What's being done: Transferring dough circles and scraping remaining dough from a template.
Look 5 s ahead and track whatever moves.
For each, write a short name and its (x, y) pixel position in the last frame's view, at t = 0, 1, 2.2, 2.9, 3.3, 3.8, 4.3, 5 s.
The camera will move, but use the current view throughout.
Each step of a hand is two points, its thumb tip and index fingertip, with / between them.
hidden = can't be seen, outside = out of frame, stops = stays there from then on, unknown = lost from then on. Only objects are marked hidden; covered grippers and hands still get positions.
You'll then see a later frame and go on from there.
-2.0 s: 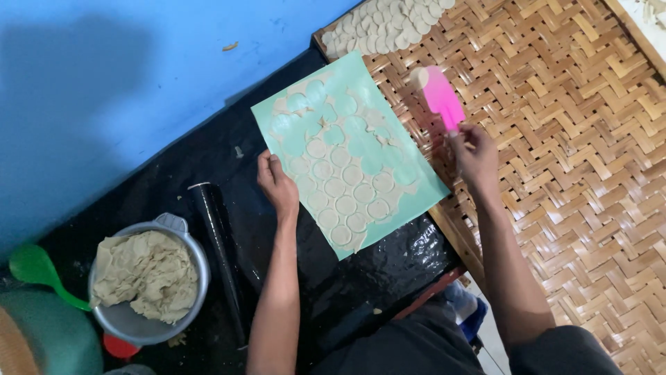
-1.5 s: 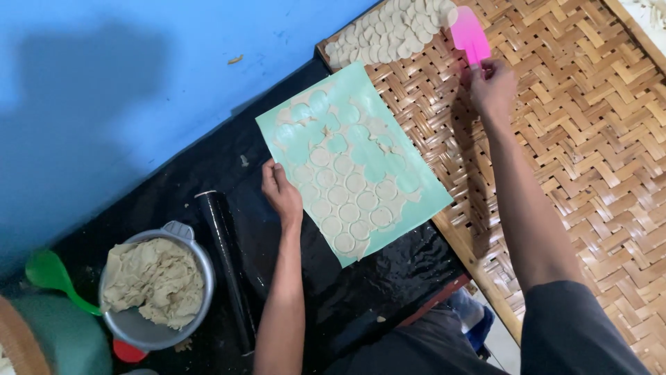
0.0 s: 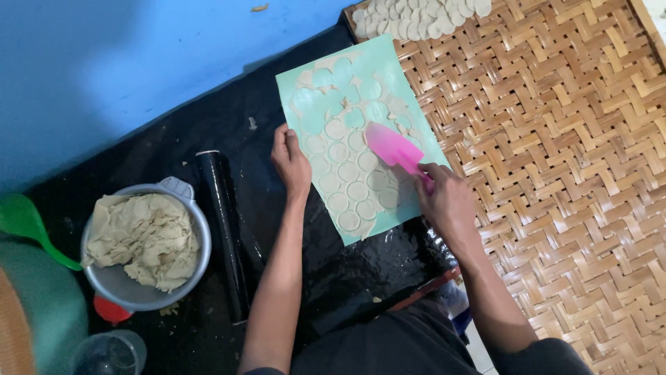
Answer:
pink spatula: (398, 151) (399, 138) (399, 56) (400, 108) (371, 150) (338, 163) (367, 137) (344, 135)
mint green plastic sheet: (361, 138) (364, 140) (348, 174) (341, 166) (330, 154) stops
dough circle: hidden (368, 122) (376, 37) (370, 42) stops
left hand: (291, 132)/(295, 125) (293, 128)/(298, 121) (273, 163)/(274, 156) (267, 151)/(270, 144) (260, 144)/(263, 137) stops
right hand: (415, 179)/(420, 170) (424, 168)/(418, 167) (412, 78)/(415, 77) (418, 141)/(425, 127) (395, 177)/(400, 166) (366, 188)/(367, 175) (386, 166)/(391, 160) (372, 158)/(373, 148)

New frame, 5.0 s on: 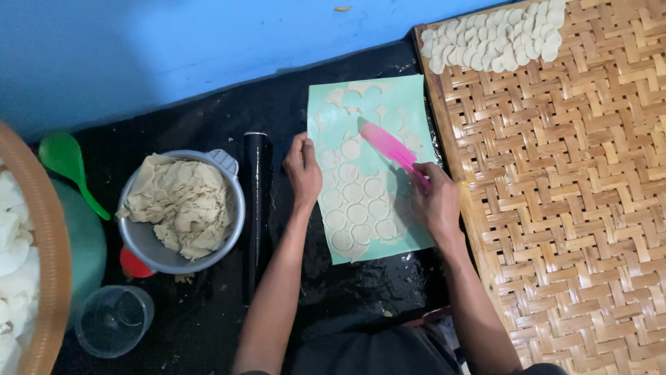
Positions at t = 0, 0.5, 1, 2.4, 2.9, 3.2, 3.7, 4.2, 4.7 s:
pink spatula: (392, 149) (387, 154) (398, 159) (463, 88) (476, 91) (392, 165) (389, 184) (390, 181) (384, 184)
dough circle: (351, 149) (351, 149) (351, 149) (441, 65) (443, 74) stops
right hand: (415, 178)/(418, 167) (409, 181)/(412, 170) (412, 187)/(421, 184) (466, 116)/(472, 119) (477, 125)/(487, 117) (412, 196)/(418, 185) (407, 213)/(413, 203) (408, 210)/(415, 203) (402, 211)/(407, 203)

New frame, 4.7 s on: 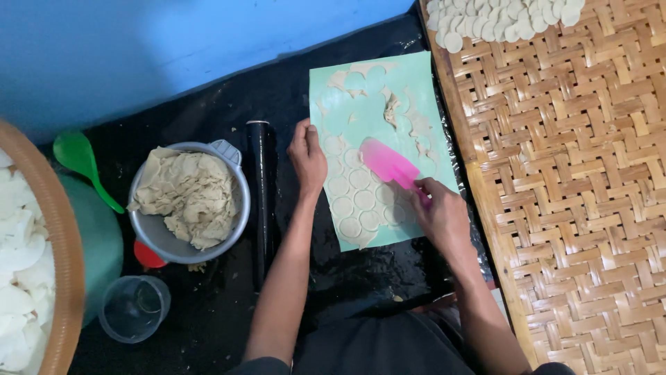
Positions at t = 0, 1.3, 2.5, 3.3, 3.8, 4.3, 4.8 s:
pink spatula: (392, 166) (487, 64) (392, 161) (392, 165) (396, 155) (385, 170) (385, 164)
mint green plastic sheet: (385, 150) (387, 151) (398, 157) stops
dough circle: (354, 158) (478, 37) hidden hidden hidden hidden hidden
left hand: (310, 128)/(315, 121) (314, 128)/(319, 121) (334, 155)/(332, 129) (327, 156)/(334, 141) stops
right hand: (411, 193)/(417, 184) (488, 95)/(495, 93) (412, 196)/(419, 183) (417, 192)/(420, 184) (418, 184)/(423, 174) (410, 195)/(414, 186) (408, 191)/(413, 182)

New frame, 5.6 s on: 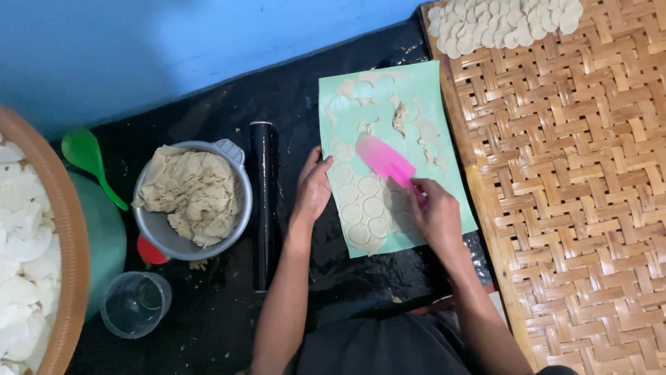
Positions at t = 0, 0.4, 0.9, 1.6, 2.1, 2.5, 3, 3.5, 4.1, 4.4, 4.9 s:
pink spatula: (387, 161) (377, 162) (443, 134) (500, 66) (513, 76) (419, 160) (386, 176) (387, 183) (374, 177) (435, 142) (584, 57)
mint green plastic sheet: (394, 157) (395, 157) (395, 157) (396, 157) (396, 157) (395, 157) (397, 155) (396, 155) (396, 153) (388, 150) (429, 154)
dough circle: (343, 152) (348, 151) (428, 110) (484, 39) (483, 47) (483, 47) (483, 47) (483, 47) (483, 47) (483, 47) hidden
dough circle: hidden hidden hidden (345, 175) (345, 175) (345, 175) (345, 175) (345, 175) (345, 163) (408, 113) (583, 24)
left hand: (330, 159)/(334, 146) (331, 159)/(335, 145) (325, 153)/(337, 144) (325, 154)/(335, 146) (325, 152)/(337, 144) (326, 151)/(338, 141) (326, 151)/(338, 141) (326, 152)/(339, 140) (323, 149)/(336, 141) (319, 148)/(330, 141) (354, 137)/(364, 131)
right hand: (410, 192)/(413, 181) (398, 190)/(401, 182) (451, 172)/(449, 169) (503, 96)/(507, 97) (513, 113)/(523, 106) (440, 194)/(446, 184) (408, 204)/(414, 194) (405, 210)/(412, 201) (399, 206)/(397, 203) (450, 184)/(445, 182) (577, 93)/(579, 95)

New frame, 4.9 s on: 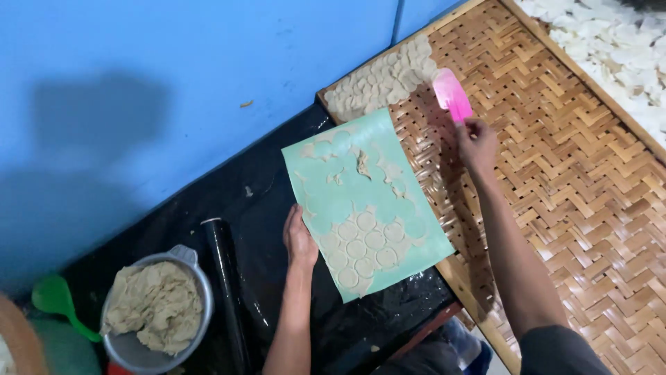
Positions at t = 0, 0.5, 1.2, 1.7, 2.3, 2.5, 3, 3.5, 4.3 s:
pink spatula: (453, 96) (451, 42) (463, 43) (395, 172) (402, 224) (403, 225) (411, 217) (409, 224) (402, 206)
dough circle: (439, 76) (433, 27) (429, 34) hidden hidden hidden hidden hidden hidden
right hand: (460, 122)/(463, 123) (458, 63)/(465, 61) (470, 65)/(478, 58) (416, 199)/(419, 190) (427, 250)/(432, 239) (428, 250)/(433, 242) (432, 240)/(436, 232) (436, 247)/(437, 238) (421, 227)/(424, 220)

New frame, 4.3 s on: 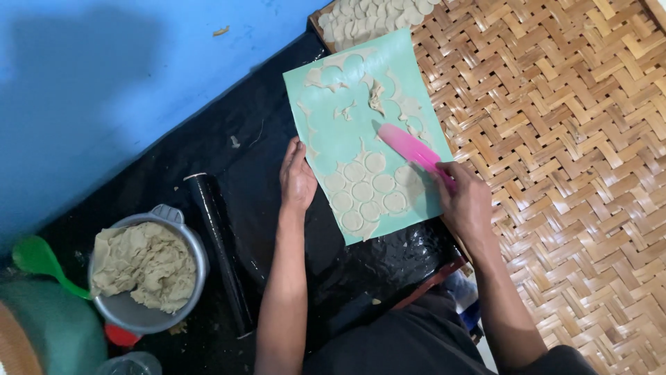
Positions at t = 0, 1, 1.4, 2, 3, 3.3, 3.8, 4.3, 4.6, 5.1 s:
pink spatula: (414, 151) (432, 145) (422, 162) (406, 175) outside outside outside outside (447, 133) (440, 184)
mint green plastic sheet: (373, 134) (375, 135) (374, 135) (376, 140) (376, 136) (376, 137) (375, 138) (374, 132) (369, 121) (367, 122)
right hand: (435, 175)/(439, 167) (449, 174)/(457, 168) (447, 190)/(454, 179) (436, 199)/(437, 192) outside outside outside (491, 29)/(499, 16) (470, 165)/(477, 154) (467, 213)/(472, 203)

